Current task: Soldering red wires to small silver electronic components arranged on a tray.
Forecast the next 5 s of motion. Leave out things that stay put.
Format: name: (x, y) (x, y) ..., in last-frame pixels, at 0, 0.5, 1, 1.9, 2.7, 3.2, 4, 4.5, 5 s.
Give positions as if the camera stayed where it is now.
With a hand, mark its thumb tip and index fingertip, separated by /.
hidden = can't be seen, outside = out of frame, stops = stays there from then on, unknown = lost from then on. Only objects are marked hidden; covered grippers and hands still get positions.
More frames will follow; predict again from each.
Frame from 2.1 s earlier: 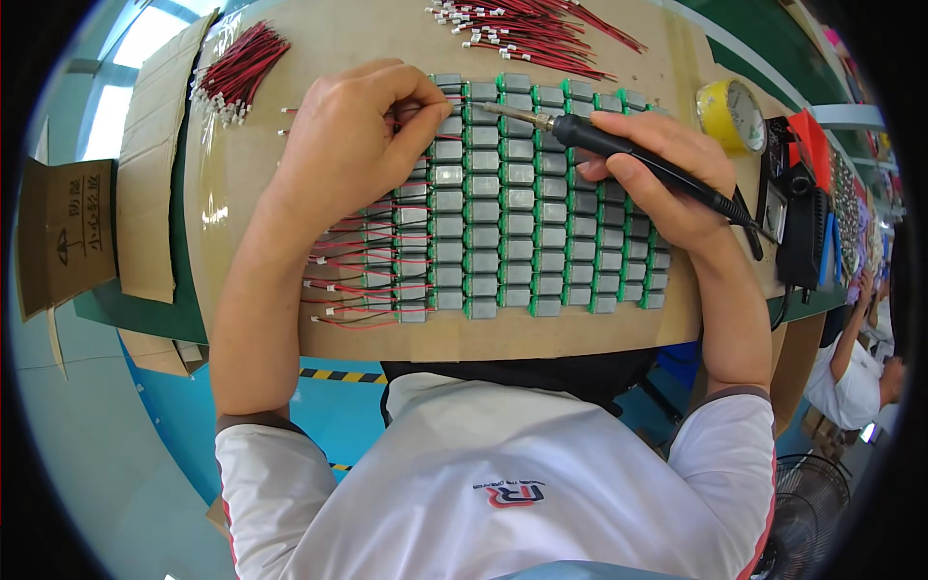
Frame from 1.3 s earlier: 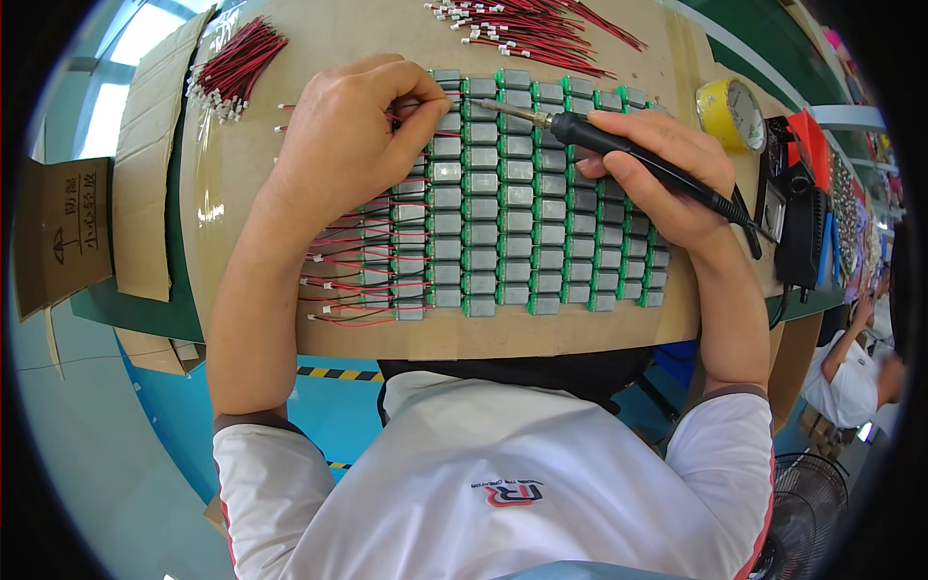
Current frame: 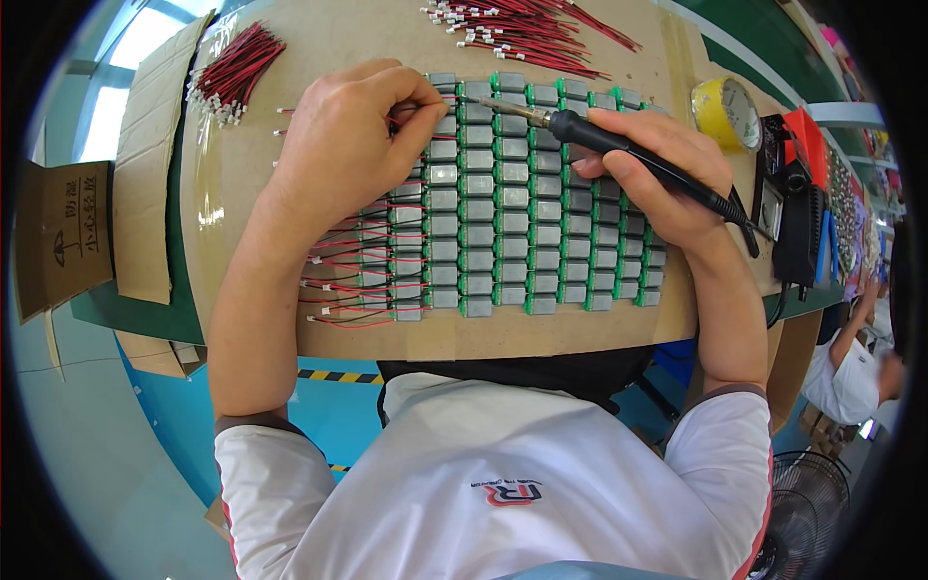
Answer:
black soldering iron: (605, 141) (608, 144) (612, 138) (610, 149) (602, 152) (602, 153) (676, 46) (629, 36) (669, 40)
red and black wire with white connector: (406, 106) (407, 107) (405, 108) (398, 125) (402, 121) (402, 121) (408, 121) hidden hidden
red and black wire with white connector: hidden hidden hidden hidden hidden hidden hidden (576, 16) (594, 20)
left hand: (432, 107)/(426, 102) (432, 108)/(427, 102) (429, 112)/(425, 95) (424, 120)/(411, 113) (429, 119)/(418, 113) (427, 118)/(419, 114) (431, 116)/(419, 112) (426, 124)/(410, 119) (419, 121)/(411, 105)
right hand: (609, 159)/(590, 111) (600, 164)/(592, 112) (618, 154)/(600, 103) (613, 167)/(596, 117) (607, 168)/(587, 122) (609, 168)/(586, 120) (646, 34)/(638, 9) (611, 30)/(602, 18) (633, 45)/(631, 13)

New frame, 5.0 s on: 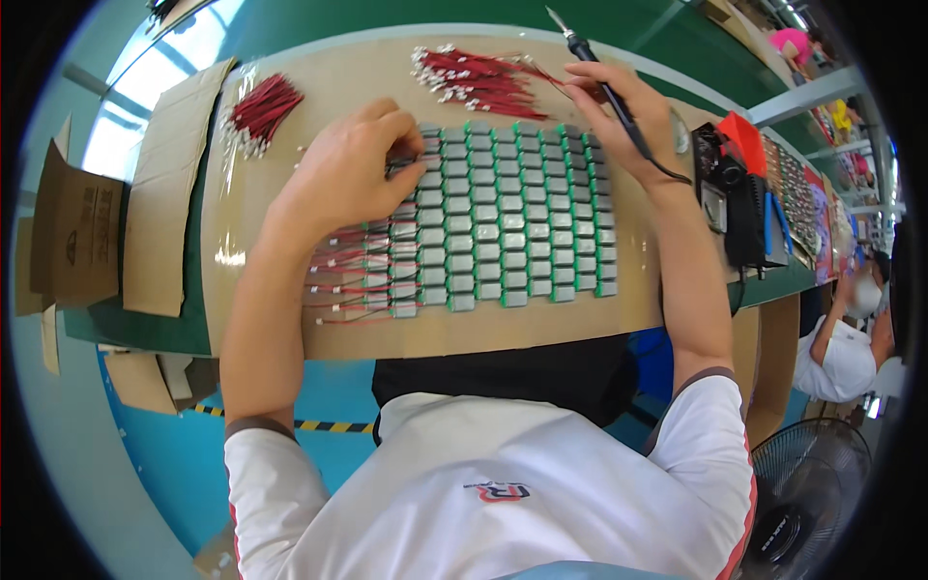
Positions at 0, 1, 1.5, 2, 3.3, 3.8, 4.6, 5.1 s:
black soldering iron: (599, 80) (525, 147) (500, 157) (578, 149) (552, 181) (550, 182) (553, 171) (522, 136)
red and black wire with white connector: (541, 74) (446, 161) (432, 162) (394, 149) (403, 160) stops
left hand: (412, 162)/(405, 149) (435, 181)/(434, 168) (429, 181)/(424, 169) (417, 152)/(409, 146) (416, 164)/(407, 159) unknown
right hand: (572, 89)/(567, 64) (488, 164)/(482, 133) (476, 177)/(466, 150) (582, 163)/(568, 124) (550, 196)/(535, 161) (548, 198)/(534, 161) (557, 189)/(541, 152) (486, 163)/(478, 130)

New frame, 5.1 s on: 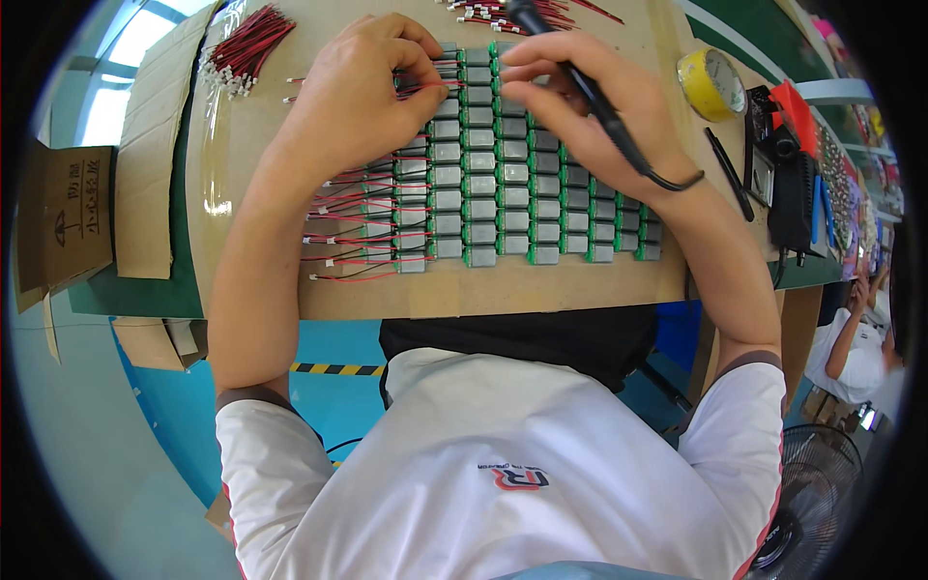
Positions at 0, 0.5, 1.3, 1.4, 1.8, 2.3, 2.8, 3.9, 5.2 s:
black soldering iron: (563, 62) (507, 52) (603, 104) (609, 138) (596, 154) (591, 154) (590, 156) (618, 117) (658, 10)
right hand: (516, 91)/(508, 51) (483, 91)/(465, 56) (594, 140)/(583, 64) (597, 164)/(599, 112) (586, 173)/(581, 123) (583, 173)/(578, 123) (582, 173)/(575, 128) (609, 138)/(610, 87) (622, 4)/outside

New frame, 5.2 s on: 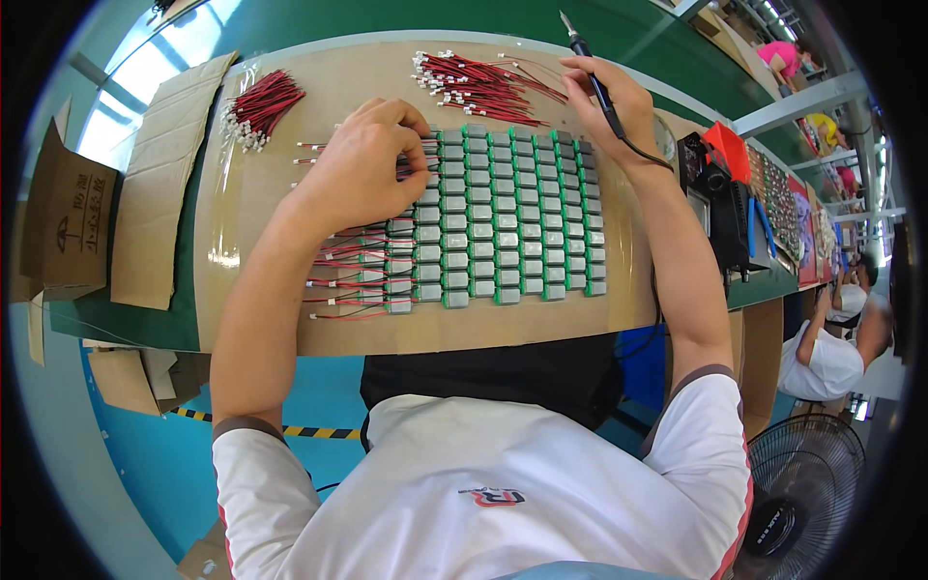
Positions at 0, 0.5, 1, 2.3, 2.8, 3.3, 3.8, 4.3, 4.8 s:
black soldering iron: (596, 83) (537, 139) (505, 164) (545, 204) (545, 206) (544, 208) (545, 208) (556, 195) (558, 186)
red and black wire with white connector: (541, 67) (453, 158) (434, 175) (404, 180) stops
left hand: (415, 173)/(406, 167) (402, 149)/(417, 122) (459, 189)/(450, 177) (427, 178)/(414, 173) stops
right hand: (568, 81)/(564, 62) (514, 165)/(504, 137) (480, 191)/(475, 164) (544, 217)/(535, 184) (544, 220)/(536, 187) (544, 222)/(534, 187) (543, 222)/(536, 187) (560, 204)/(545, 174) (570, 192)/(549, 168)

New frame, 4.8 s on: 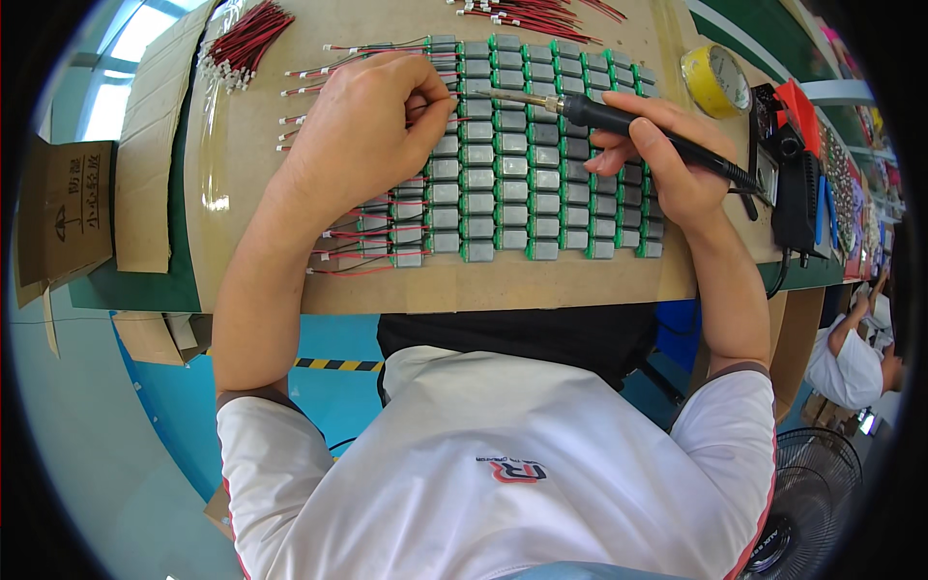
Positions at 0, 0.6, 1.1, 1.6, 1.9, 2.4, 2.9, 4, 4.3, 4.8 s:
black soldering iron: (613, 119) (612, 125) (612, 128) (608, 140) (604, 141) (601, 144) (598, 144) (644, 66) (651, 8) outside
red and black wire with white connector: hidden hidden hidden hidden hidden hidden hidden hidden (591, 1) outside
right hand: (628, 129)/(602, 96) (623, 134)/(599, 99) (620, 135)/(599, 102) (614, 152)/(593, 114) (612, 154)/(593, 115) (610, 157)/(590, 118) (606, 158)/(587, 119) (645, 90)/(629, 43) (617, 5)/outside (612, 1)/outside

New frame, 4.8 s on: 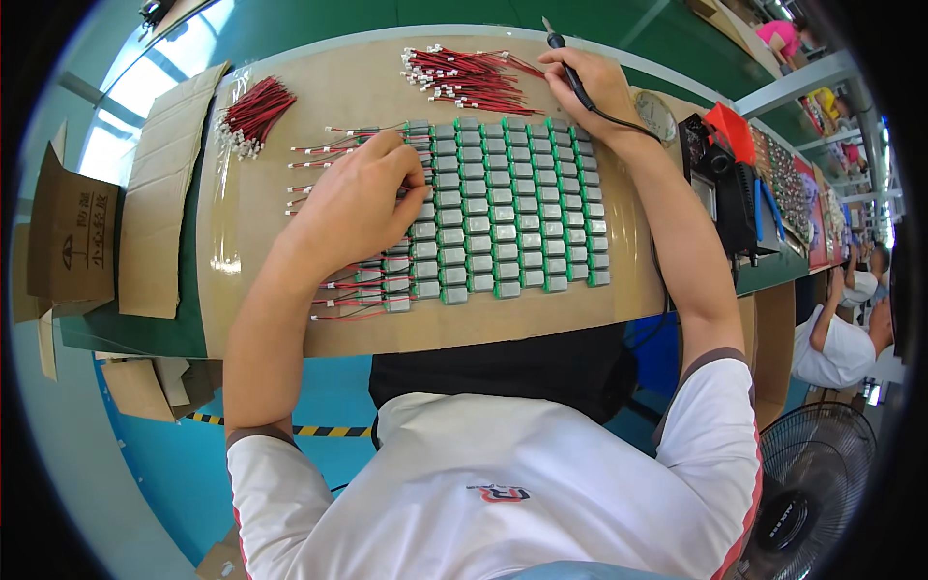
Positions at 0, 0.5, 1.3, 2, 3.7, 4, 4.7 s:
black soldering iron: (567, 68) (588, 84) (509, 170) (509, 178) (547, 207) stops
red and black wire with white connector: (522, 64) (527, 73) (430, 205) (425, 217) (412, 218) stops
left hand: (419, 188)/(406, 182) (418, 191)/(409, 183) (450, 220)/(445, 204) (433, 200)/(420, 196) (412, 196)/(400, 192) stops
right hand: (554, 72)/(546, 59) (564, 94)/(561, 71) (485, 213)/(471, 177) (484, 205)/(469, 167) (554, 219)/(535, 187) stops

